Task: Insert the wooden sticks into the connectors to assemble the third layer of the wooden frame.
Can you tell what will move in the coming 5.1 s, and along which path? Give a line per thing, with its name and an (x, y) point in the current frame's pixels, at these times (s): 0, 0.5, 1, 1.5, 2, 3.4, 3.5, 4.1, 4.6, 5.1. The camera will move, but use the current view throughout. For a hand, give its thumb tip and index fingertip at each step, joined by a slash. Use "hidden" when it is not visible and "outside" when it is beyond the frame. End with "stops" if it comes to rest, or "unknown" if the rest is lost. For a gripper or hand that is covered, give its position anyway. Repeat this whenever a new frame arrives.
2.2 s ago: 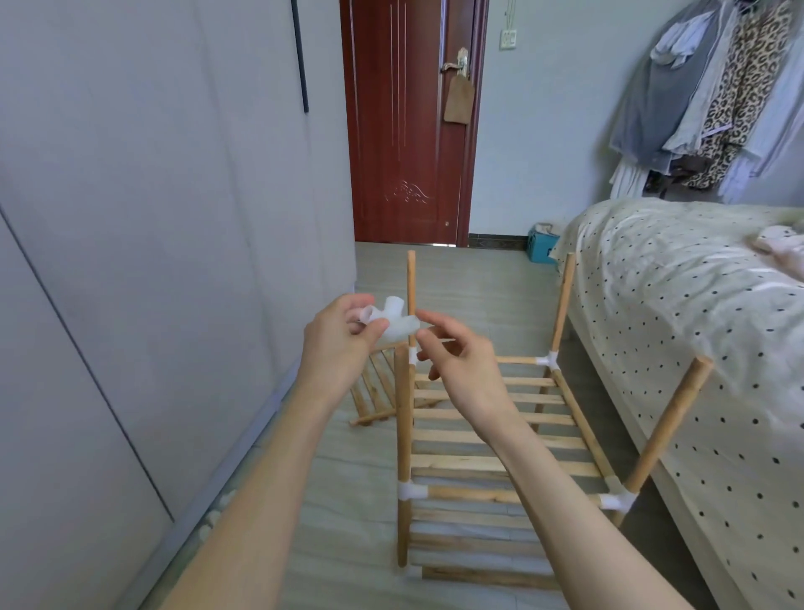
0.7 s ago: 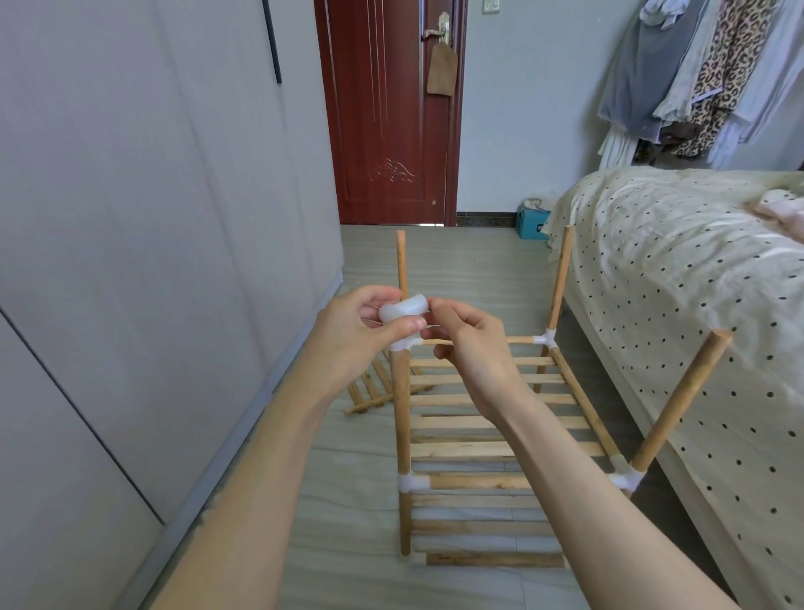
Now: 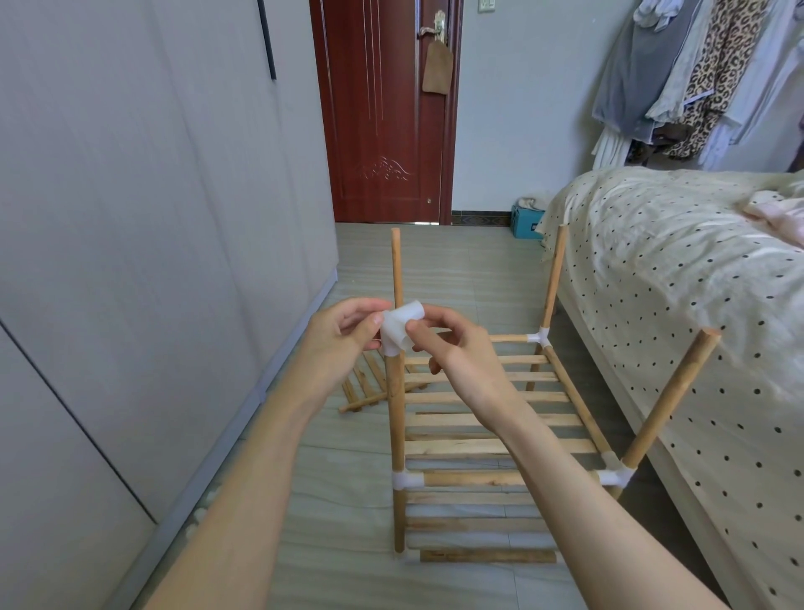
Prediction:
round wooden stick: hidden hidden hidden hidden hidden hidden hidden outside outside (311, 467)
left hand: (378, 314)/(396, 301) (387, 323)/(395, 303) (402, 356)/(405, 338) (399, 360)/(406, 346) (405, 394)/(414, 381) (373, 456)/(377, 431) (345, 475)/(350, 456) outside (271, 608)/(267, 594) (270, 425)/(262, 413)
right hand: (406, 321)/(404, 306) (400, 329)/(404, 296) (418, 318)/(392, 307) (417, 326)/(393, 320) (386, 332)/(387, 298) (401, 432)/(414, 440) (379, 487)/(390, 493) outside outside (326, 483)/(338, 486)

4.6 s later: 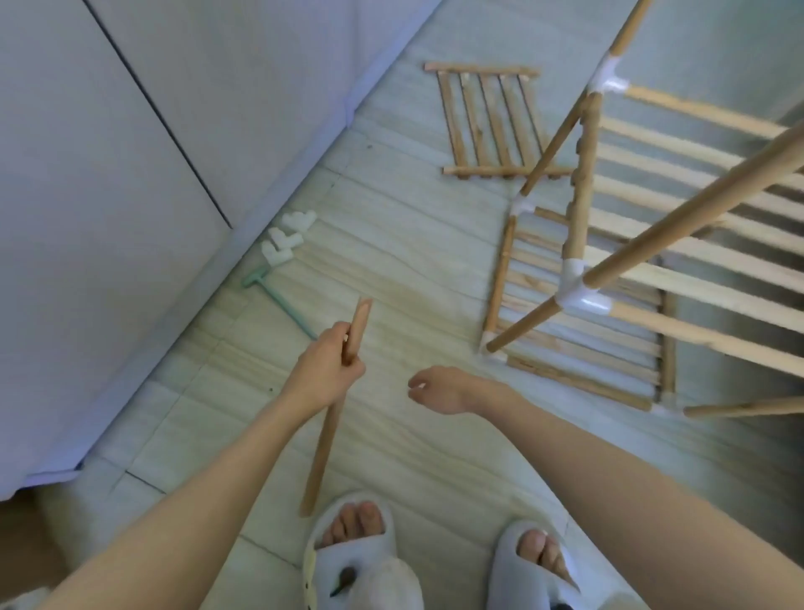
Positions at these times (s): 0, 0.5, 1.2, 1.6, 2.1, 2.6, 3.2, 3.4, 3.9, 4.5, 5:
round wooden stick: (335, 407) (525, 204) outside outside outside outside outside outside outside outside outside
wooden rack frame: (678, 220) (678, 220) (678, 220) (652, 226) (633, 240) (628, 243) (634, 254) (640, 250) (642, 249) (627, 260) (637, 250)
left hand: (357, 356)/(353, 342) (637, 64)/outside unknown
right hand: (407, 384)/(409, 377) (612, 284)/(622, 296) unknown

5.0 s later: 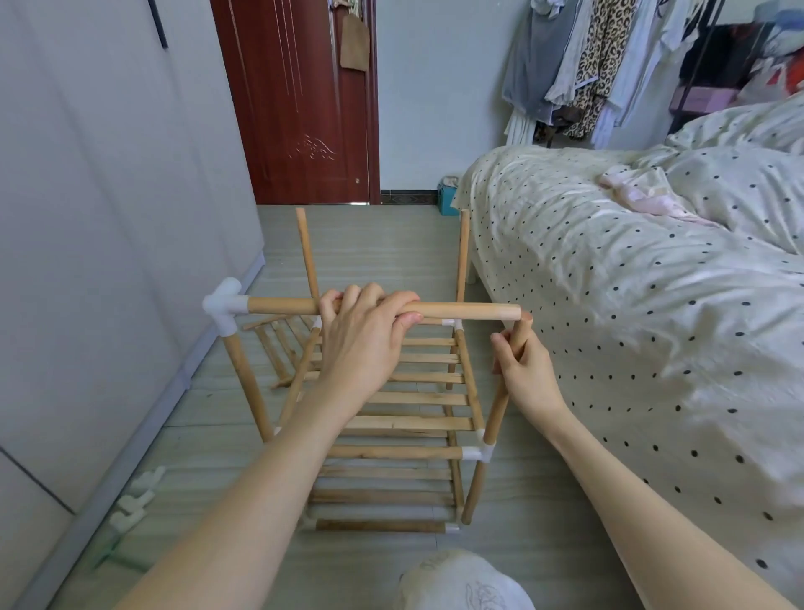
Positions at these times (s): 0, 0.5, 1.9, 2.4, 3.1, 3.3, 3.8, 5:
round wooden stick: (383, 308) (391, 305) hidden (376, 307) (376, 307) (376, 307) (362, 302) (351, 302)
white plastic three-way connector: (126, 521) (126, 521) (147, 525) (117, 418) (418, 268) (523, 265) (530, 289) (516, 294)
left hand: (414, 307)/(416, 296) (376, 319)/(393, 300) (126, 529)/(127, 507) (84, 392)/(99, 397) (417, 236)/(423, 228) (479, 260)/(492, 247) (487, 296)/(487, 280) (472, 295)/(464, 287)
right hand: (494, 333)/(498, 348) (474, 409)/(492, 420) (228, 560)/(235, 534) (143, 428)/(150, 413) (418, 274)/(420, 243) (523, 269)/(525, 243) (535, 291)/(522, 274) (515, 305)/(514, 262)

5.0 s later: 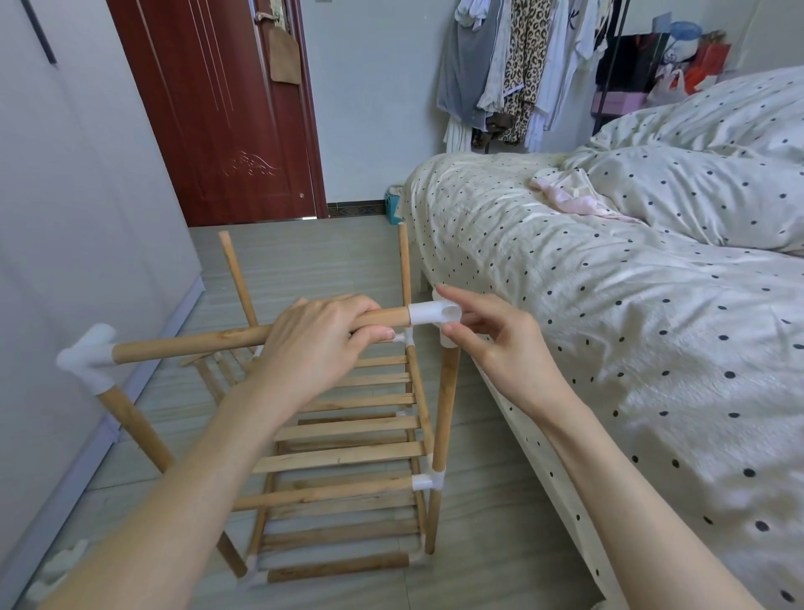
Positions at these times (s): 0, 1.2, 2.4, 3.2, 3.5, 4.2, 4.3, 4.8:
white plastic three-way connector: (90, 357) (90, 357) (90, 357) (90, 357) (86, 352) (281, 400) (327, 385) (427, 339)
round wooden stick: (274, 335) (279, 337) (274, 347) (288, 329) (272, 339) (358, 311) (378, 298) (386, 268)
white plastic three-way connector: (442, 314) (448, 320) (438, 339) (431, 315) (423, 323) (390, 254) (389, 244) (328, 227)
wooden rack frame: (342, 418) (342, 418) (342, 418) (332, 406) (319, 410) (302, 430) stops
left hand: (396, 320)/(389, 311) (426, 316)/(428, 313) (380, 351)/(361, 344) (378, 325)/(342, 318) (261, 337)/(246, 331) (252, 366)/(279, 344) (247, 379)/(270, 357) (99, 401)/(100, 352)
right hand: (443, 325)/(437, 280) (455, 326)/(431, 309) (429, 307)/(415, 328) (461, 278)/(447, 287) (402, 328)/(442, 321) (329, 322)/(361, 308) (343, 331)/(370, 299) (417, 307)/(417, 307)

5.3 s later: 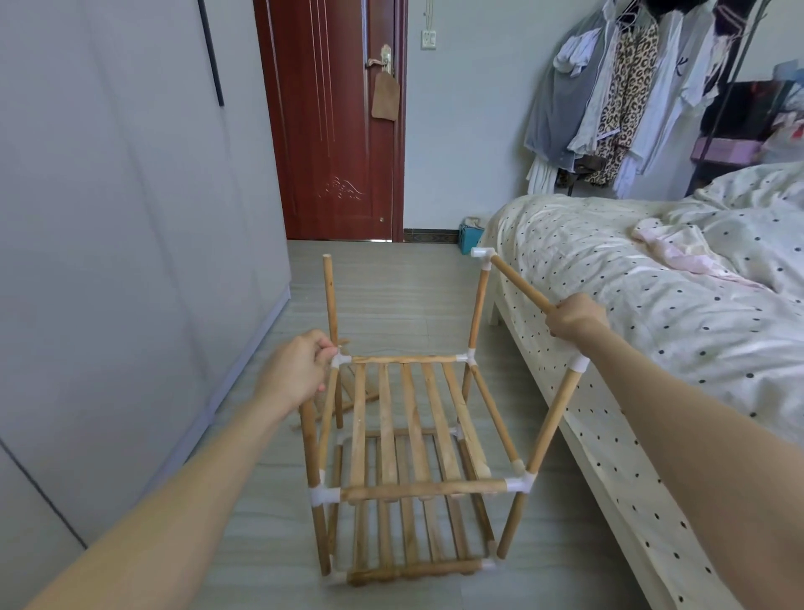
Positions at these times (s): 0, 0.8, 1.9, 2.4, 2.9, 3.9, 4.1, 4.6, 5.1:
white plastic three-way connector: (578, 357) (601, 327) stops
round wooden stick: (534, 294) (552, 282) stops
wooden rack frame: (412, 421) (443, 407) stops
slatted wooden shelf panel: (345, 384) (345, 384) (286, 390) (271, 397) (250, 402) (111, 347) (91, 283) (307, 252) (470, 285)
left hand: (331, 344)/(333, 355) (315, 388)/(307, 341) (260, 533)/(242, 501) (251, 523)/(239, 497) (248, 525)/(243, 502) (69, 324)/(114, 330) (92, 292)/(108, 300) (216, 311)/(231, 266) (344, 308)/(367, 305)
right hand: (562, 320)/(555, 326) (398, 397)/(409, 390) (310, 441)/(309, 416) (271, 435)/(269, 433) (225, 433)/(227, 419) (127, 373)/(107, 347) (109, 356)/(72, 320) (407, 270)/(438, 233) (538, 290)/(542, 313)

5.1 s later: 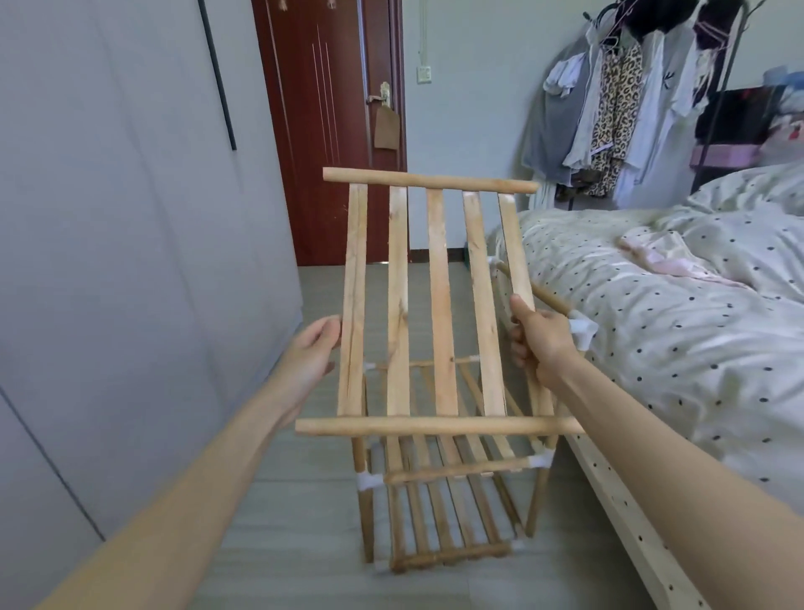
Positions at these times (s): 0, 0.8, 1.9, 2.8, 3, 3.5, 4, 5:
white plastic three-way connector: (582, 330) (555, 351) hidden (524, 395) (523, 410) (523, 415) (514, 424) (517, 433)
round wooden stick: (540, 292) (522, 314) hidden (495, 323) (505, 333) (508, 338) (488, 344) (491, 349)
white plastic three-way connector: (494, 263) (494, 263) (494, 263) (474, 270) (488, 274) (493, 277) (467, 280) (467, 284)
wooden rack frame: (442, 421) (418, 436) (395, 440) (407, 434) (409, 442) (411, 445) (396, 456) (389, 468)
slatted wooden shelf panel: (440, 296) (423, 347) (385, 297) (355, 287) (353, 307) (368, 314) (375, 330) (363, 347)
left hand: (338, 322)/(359, 319) (292, 402)/(298, 396) (382, 284)/(373, 275) (360, 278)/(366, 288) (359, 301)/(364, 307) (376, 309)/(381, 316) (382, 321)/(386, 334) (373, 342)/(379, 349)
right hand: (512, 299)/(515, 319) (494, 331)/(506, 348) (462, 282)/(461, 303) (501, 329)/(491, 336) (507, 339)/(497, 346) (509, 345)/(502, 352) (494, 346)/(491, 355) (494, 357)/(490, 365)

